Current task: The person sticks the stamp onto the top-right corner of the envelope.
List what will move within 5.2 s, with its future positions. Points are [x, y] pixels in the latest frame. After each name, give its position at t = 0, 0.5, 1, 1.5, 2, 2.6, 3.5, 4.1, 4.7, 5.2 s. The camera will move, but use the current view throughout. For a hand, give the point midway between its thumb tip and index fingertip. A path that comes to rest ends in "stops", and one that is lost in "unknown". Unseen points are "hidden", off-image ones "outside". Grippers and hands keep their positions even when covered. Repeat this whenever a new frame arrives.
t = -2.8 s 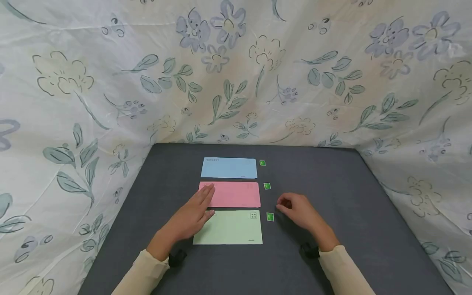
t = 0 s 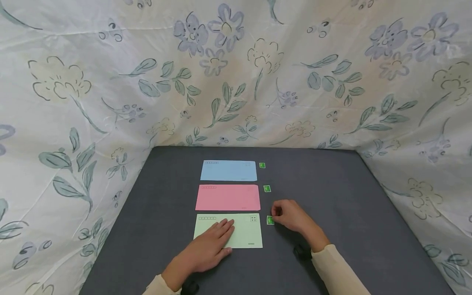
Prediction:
green postage stamp: [270, 220] [270, 220] [269, 220] [267, 220] [262, 220] [256, 219] [252, 219] [250, 217] stops
right hand: [275, 219] [275, 218] [274, 217] [271, 216] [265, 216] [260, 214] [256, 214] [253, 213] stops

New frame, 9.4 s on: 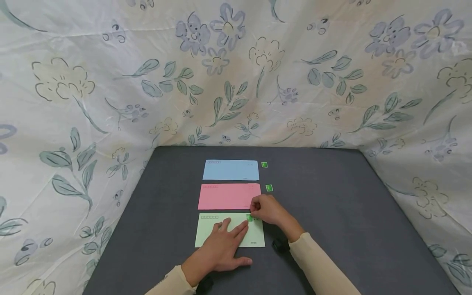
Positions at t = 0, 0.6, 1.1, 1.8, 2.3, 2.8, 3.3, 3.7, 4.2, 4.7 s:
right hand: [253, 215] [253, 215] [253, 214] [252, 212] [253, 212] [253, 212] [253, 212] [253, 213] [253, 213] [262, 205]

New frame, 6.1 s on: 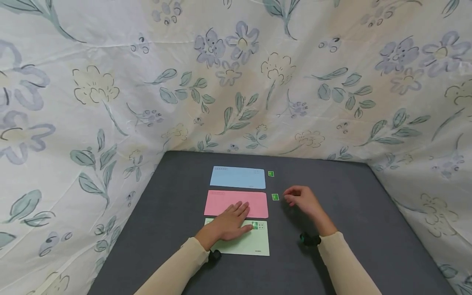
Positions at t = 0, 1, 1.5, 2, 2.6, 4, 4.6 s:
right hand: [287, 196] [285, 194] [284, 193] [284, 192] [282, 194] [277, 193] [278, 194]

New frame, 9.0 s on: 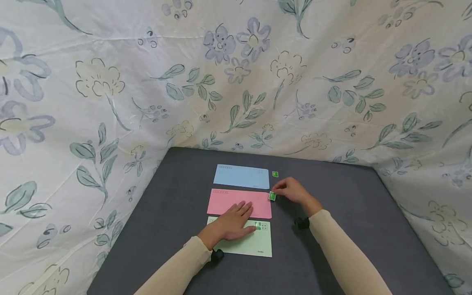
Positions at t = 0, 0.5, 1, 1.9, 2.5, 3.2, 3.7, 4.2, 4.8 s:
green postage stamp: [272, 196] [269, 196] [268, 197] [263, 196] [261, 196] [258, 196] stops
right hand: [275, 192] [272, 192] [270, 192] [265, 191] [263, 192] [261, 192] stops

